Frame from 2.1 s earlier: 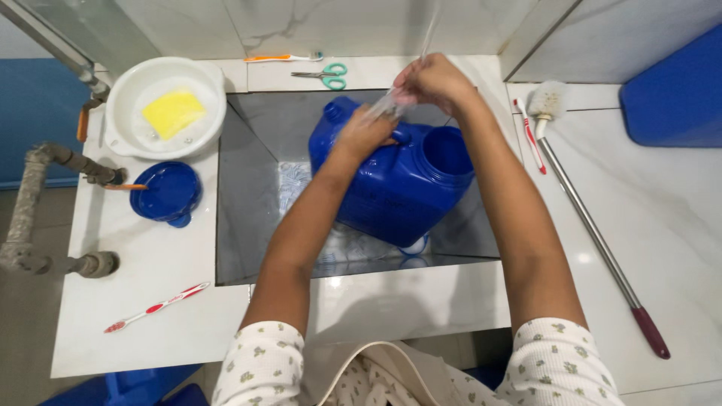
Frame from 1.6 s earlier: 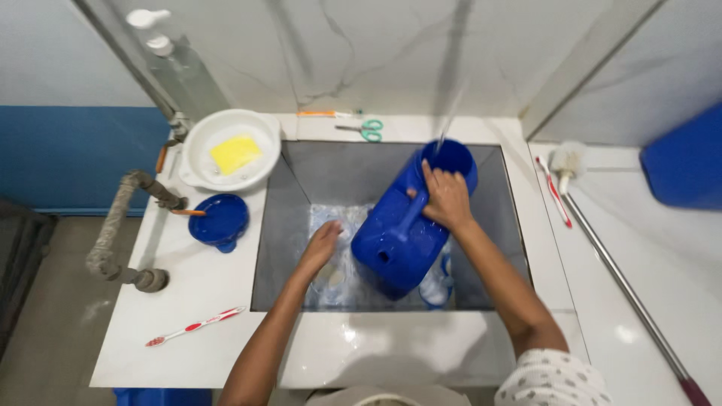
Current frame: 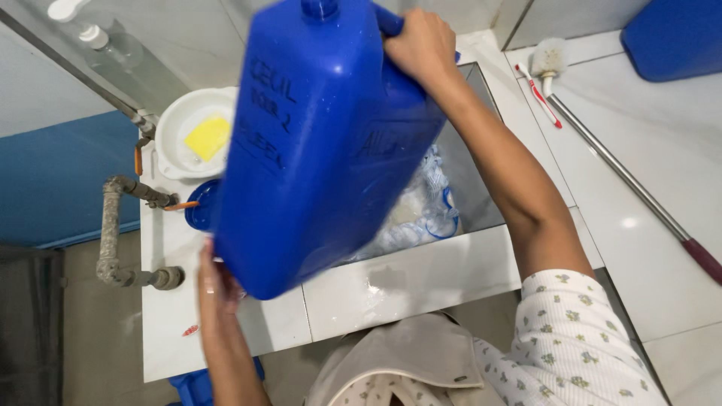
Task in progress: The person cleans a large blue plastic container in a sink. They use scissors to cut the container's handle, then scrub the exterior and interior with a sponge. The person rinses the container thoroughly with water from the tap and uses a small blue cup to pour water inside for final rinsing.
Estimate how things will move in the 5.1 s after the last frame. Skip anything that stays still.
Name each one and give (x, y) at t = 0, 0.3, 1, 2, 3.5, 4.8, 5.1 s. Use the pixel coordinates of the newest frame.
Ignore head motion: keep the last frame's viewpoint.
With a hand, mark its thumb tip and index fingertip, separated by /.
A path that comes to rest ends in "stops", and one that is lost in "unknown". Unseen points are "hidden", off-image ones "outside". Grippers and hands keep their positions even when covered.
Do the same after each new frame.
large blue plastic jerrycan: (322, 147) (334, 137) (298, 146) (337, 99) (398, 150) (304, 195) (300, 194)
left hand: (204, 237)/(226, 240) (221, 228)/(238, 224) (184, 243)/(206, 236) (477, 92)/(453, 2) (392, 111)/(383, 98) (272, 211)/(263, 228) (254, 205)/(246, 227)
right hand: (379, 30)/(411, 32) (377, 22)/(402, 13) (374, 20)/(396, 17) (382, 127)/(369, 125) (405, 63)/(395, 69) (376, 128)/(373, 126) (379, 113)/(381, 116)

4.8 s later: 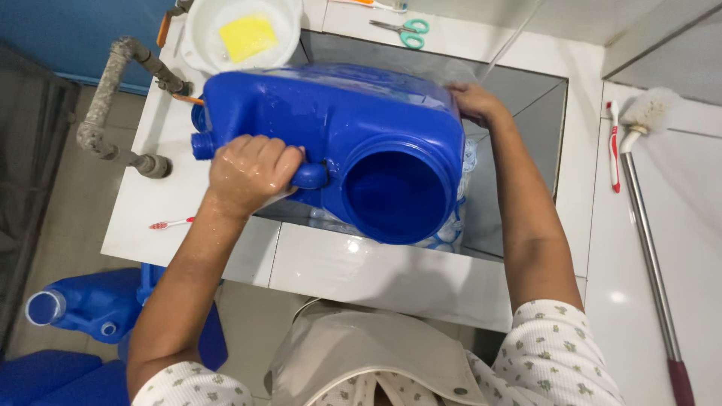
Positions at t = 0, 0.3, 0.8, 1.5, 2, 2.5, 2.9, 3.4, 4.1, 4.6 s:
large blue plastic jerrycan: (338, 141) (334, 138) (313, 129) (345, 125) (418, 143) (446, 146) (441, 140) (466, 52) (423, 92) (411, 77)
left hand: (298, 151)/(282, 166) (282, 137)/(264, 158) (185, 133)/(183, 126) (251, 149)/(247, 135) (412, 130)/(397, 113) (471, 120)/(454, 102) (399, 120)/(400, 123) (317, 108)/(340, 111) (271, 139)/(293, 136) (249, 131)/(270, 130)
right hand: (443, 100)/(441, 96) (454, 84)/(455, 88) (455, 117)/(447, 94) (480, 64)/(474, 67) (503, 62)/(484, 62) (486, 79)/(491, 58) (450, 106)/(477, 62) outside outside outside

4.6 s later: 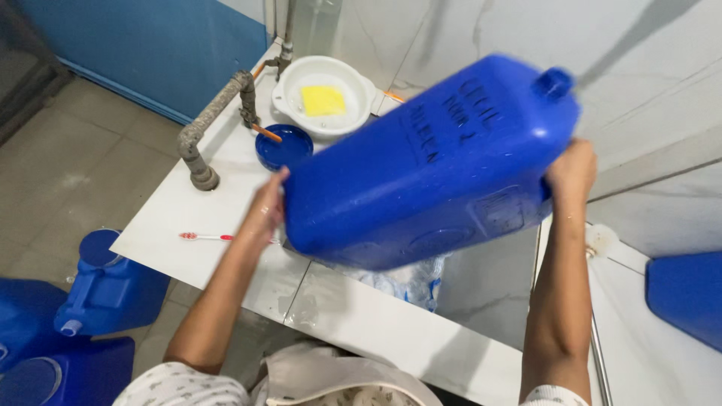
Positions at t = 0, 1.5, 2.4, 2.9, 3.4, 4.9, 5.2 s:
large blue plastic jerrycan: (434, 169) (485, 199) (509, 209) (499, 206) (492, 201) (504, 204) (435, 223)
orange valve lever: (269, 133) (254, 112) hidden hidden hidden (260, 118) (260, 118)
left hand: (287, 163)/(298, 169) (267, 99)/(255, 94) (234, 78)/(231, 71) (239, 83)/(238, 74) unknown
right hand: (563, 129)/(571, 135) (425, 204)/(425, 198) (419, 208)/(419, 203) (414, 208)/(414, 202) (411, 210)/(412, 204) (485, 230)/(487, 223) (518, 229)/(525, 223)

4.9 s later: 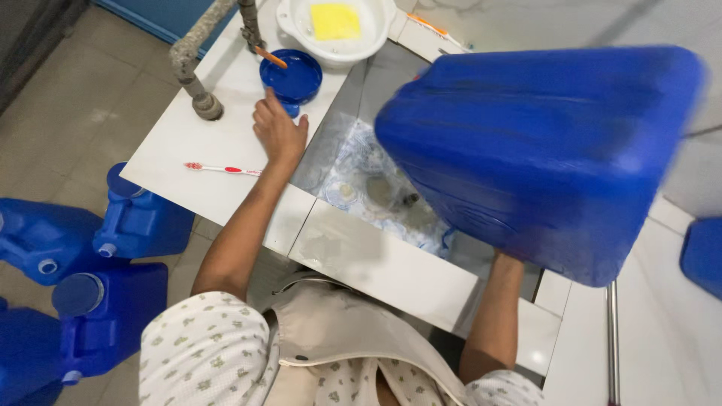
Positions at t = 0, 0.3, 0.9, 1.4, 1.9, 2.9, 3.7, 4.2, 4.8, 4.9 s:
large blue plastic jerrycan: (541, 158) (459, 177) (506, 197) (509, 196) (492, 196) (488, 196) (481, 202) (479, 229) stops
large round blue lid: (290, 76) (290, 76) (290, 76) (290, 76) (290, 76) (290, 76) (290, 76) (316, 85) (515, 142) (519, 140)
small blue screw cap: (290, 109) (294, 104) (522, 129) (545, 121) (456, 145) (439, 151) (437, 173) (443, 214) stops
left hand: (306, 120)/(273, 90) (296, 108)/(265, 75) (514, 118)/(509, 114) (535, 120)/(544, 117) (448, 134)/(455, 122) (442, 141)/(422, 140) (414, 170)/(433, 154) (336, 107)/(333, 104) (508, 114)/(508, 123) (516, 115)/(514, 124)
right hand: (515, 186)/(518, 179) (554, 186)/(562, 180) (495, 189)/(507, 172) (497, 184)/(509, 175) (488, 178)/(501, 168) (480, 176)/(490, 168) (475, 197)/(486, 185) (504, 228)/(497, 217) (565, 98)/(550, 100) (563, 100)/(549, 102)

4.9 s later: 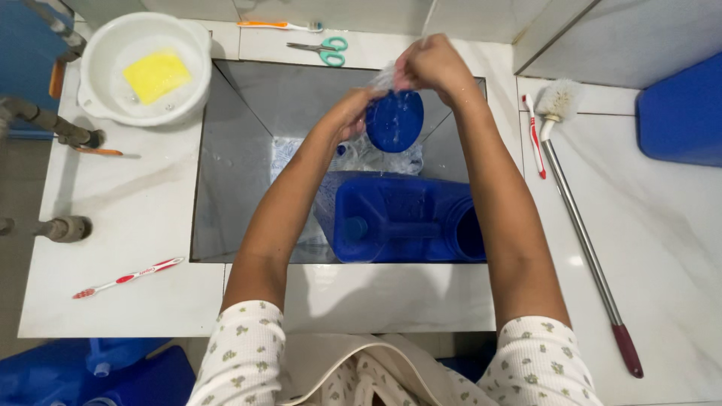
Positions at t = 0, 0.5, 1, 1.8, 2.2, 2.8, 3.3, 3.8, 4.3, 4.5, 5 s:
large blue plastic jerrycan: (400, 220) (400, 220) (400, 220) (348, 212) (340, 215) (339, 208) (353, 196) (376, 188) (350, 189) (336, 187) (342, 178)
large round blue lid: (394, 120) (387, 90) (414, 68) (419, 59) (379, 97) (410, 71) (443, 139) (435, 157) (388, 132) (340, 126) (346, 108)
small blue screw cap: (355, 228) (355, 228) (320, 219) (260, 203) (253, 211) (252, 207) (273, 203) (306, 198) (286, 224) (294, 206) (313, 162)
left hand: (383, 93)/(386, 102) (391, 116)/(392, 103) (438, 230)/(424, 214) (327, 215)/(322, 199) (317, 218)/(312, 205) (316, 210)/(310, 196) (340, 190)/(335, 177) (377, 185)/(371, 173) (344, 184)/(333, 176) (317, 177)/(305, 172) (330, 156)/(307, 148)
right hand: (408, 65)/(397, 73) (406, 82)/(395, 70) (409, 121)/(392, 109) (408, 109)/(398, 97) (388, 102)/(391, 97) (406, 111)/(399, 97) (471, 109)/(464, 103) (395, 165)/(406, 128) (361, 132)/(395, 107) (356, 101)/(379, 93) (420, 74)/(408, 75)

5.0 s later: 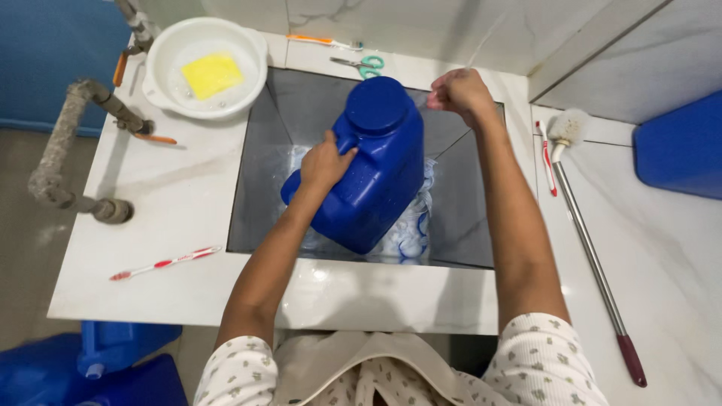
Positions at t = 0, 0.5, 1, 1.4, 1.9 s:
large blue plastic jerrycan: (363, 171) (413, 165) (363, 175) (322, 160) (303, 138)
large round blue lid: (377, 105) (472, 131) (360, 115) (277, 155) (231, 117)
small blue screw cap: (339, 153) (360, 115) hidden hidden hidden
left hand: (354, 151)/(333, 142) (436, 140)/(426, 121) (329, 167)/(323, 155) (243, 181)/(236, 164) (193, 172)/(177, 158)
right hand: (443, 85)/(432, 85) (451, 78)/(443, 81) (444, 82)/(436, 86) (417, 94)/(413, 94) (401, 94)/(405, 102)

